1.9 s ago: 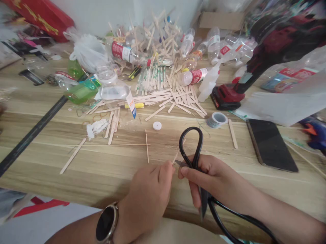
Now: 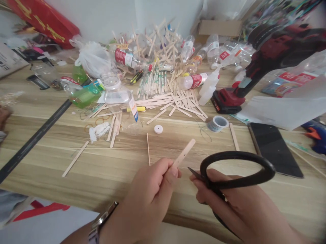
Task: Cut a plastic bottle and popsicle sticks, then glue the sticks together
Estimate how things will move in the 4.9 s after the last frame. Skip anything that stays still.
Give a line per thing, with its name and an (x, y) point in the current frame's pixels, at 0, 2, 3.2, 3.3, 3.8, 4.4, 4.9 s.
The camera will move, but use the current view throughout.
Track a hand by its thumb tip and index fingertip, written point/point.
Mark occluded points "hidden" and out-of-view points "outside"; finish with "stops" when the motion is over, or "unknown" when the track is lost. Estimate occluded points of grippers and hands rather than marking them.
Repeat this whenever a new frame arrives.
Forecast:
black scissors: (220, 188) (211, 176) (207, 190) (209, 187) (222, 189) (212, 179) (195, 199)
popsicle stick with a hole: (181, 157) (187, 163) (184, 160) (176, 147) (183, 170) (188, 165) (184, 167)
left hand: (176, 166)/(177, 183) (177, 181)/(181, 178) (171, 166)/(180, 153) (164, 159)/(171, 146) (175, 170)/(175, 184) (178, 174)/(179, 181) (176, 178)/(181, 183)
right hand: (197, 178)/(198, 187) (193, 176)/(201, 193) (187, 170)/(196, 209) (191, 177)/(191, 198) (200, 183)/(194, 182) (198, 179)/(190, 176) (215, 185)/(195, 173)

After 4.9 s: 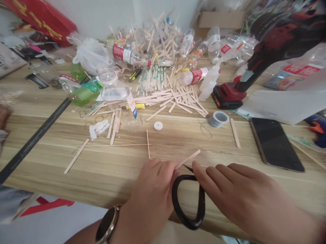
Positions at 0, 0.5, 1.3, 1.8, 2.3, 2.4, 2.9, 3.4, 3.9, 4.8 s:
black scissors: (194, 193) (191, 190) (185, 181) (186, 178) (203, 195) (196, 197) (193, 196) (187, 194) (195, 170) (205, 184)
popsicle stick with a hole: (183, 163) (182, 162) (177, 158) (176, 156) (174, 149) (179, 153) (181, 157) stops
left hand: (175, 173)/(181, 178) (175, 177)/(182, 178) (172, 168)/(177, 178) (170, 168)/(177, 172) (166, 154)/(171, 156) (171, 158)/(174, 163) (172, 163)/(174, 174) (170, 167)/(175, 176) (169, 172)/(177, 177) (168, 164)/(178, 152)
right hand: (214, 179)/(194, 168) (212, 176)/(193, 172) (194, 168)/(186, 169) (189, 167)/(183, 173) (205, 181)/(187, 172) (209, 179)/(189, 169) (208, 177)/(189, 163) (207, 176)/(189, 163) (190, 169)/(185, 175) (192, 171)/(196, 194)

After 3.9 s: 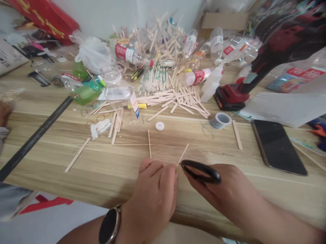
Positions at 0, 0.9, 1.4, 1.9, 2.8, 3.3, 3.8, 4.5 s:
black scissors: (201, 172) (213, 187) (229, 171) (220, 163) (210, 143) stops
popsicle stick with a hole: (180, 159) (182, 158) (187, 161) (173, 152) hidden hidden (173, 169) (190, 157)
bamboo skewer with popsicle stick crosspiece: (148, 144) (148, 144) (148, 144) (148, 144) (148, 144) (148, 144) (148, 144) (173, 164)
left hand: (172, 173)/(180, 178) (170, 165)/(180, 153) (180, 164)/(178, 179) (173, 150)/(174, 159) unknown
right hand: (192, 170)/(187, 177) (195, 172)/(198, 196) (209, 160)/(215, 167) (209, 162)/(212, 166) (179, 97)/(181, 93) (186, 103)/(188, 109) (190, 166)/(184, 168) (199, 165)/(190, 167)

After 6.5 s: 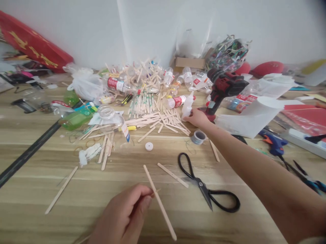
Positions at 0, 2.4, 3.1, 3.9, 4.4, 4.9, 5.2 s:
glue bottle with yellow-green label: (187, 112) (229, 163) (206, 151) (212, 144) (216, 140) (201, 148) (198, 154)
right hand: (183, 117)/(186, 115) (241, 155)/(216, 159) (208, 157)/(206, 143) unknown

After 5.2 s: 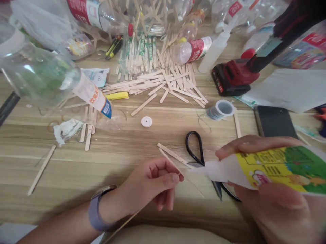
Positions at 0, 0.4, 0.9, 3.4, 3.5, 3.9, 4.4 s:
glue bottle with yellow-green label: (265, 169) (257, 182) (252, 187) (251, 180) (251, 180) (248, 182) (249, 182)
left hand: (184, 175)/(179, 181) (185, 177)/(180, 182) (185, 178)/(179, 183) (185, 178)/(181, 185) (186, 178)/(181, 185) (187, 179)/(181, 186) (187, 180)/(182, 188)
right hand: (253, 186)/(245, 150) (259, 219)/(236, 162) outside/(229, 165) unknown

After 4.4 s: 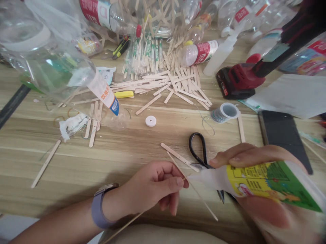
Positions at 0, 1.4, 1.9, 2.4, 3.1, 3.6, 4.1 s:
glue bottle with yellow-green label: (257, 181) (261, 186) (261, 183) (253, 173) (248, 147) (242, 147) (235, 148)
left hand: (191, 180)/(186, 188) (190, 174)/(187, 192) (189, 173)/(186, 191) (192, 179)/(187, 190) stops

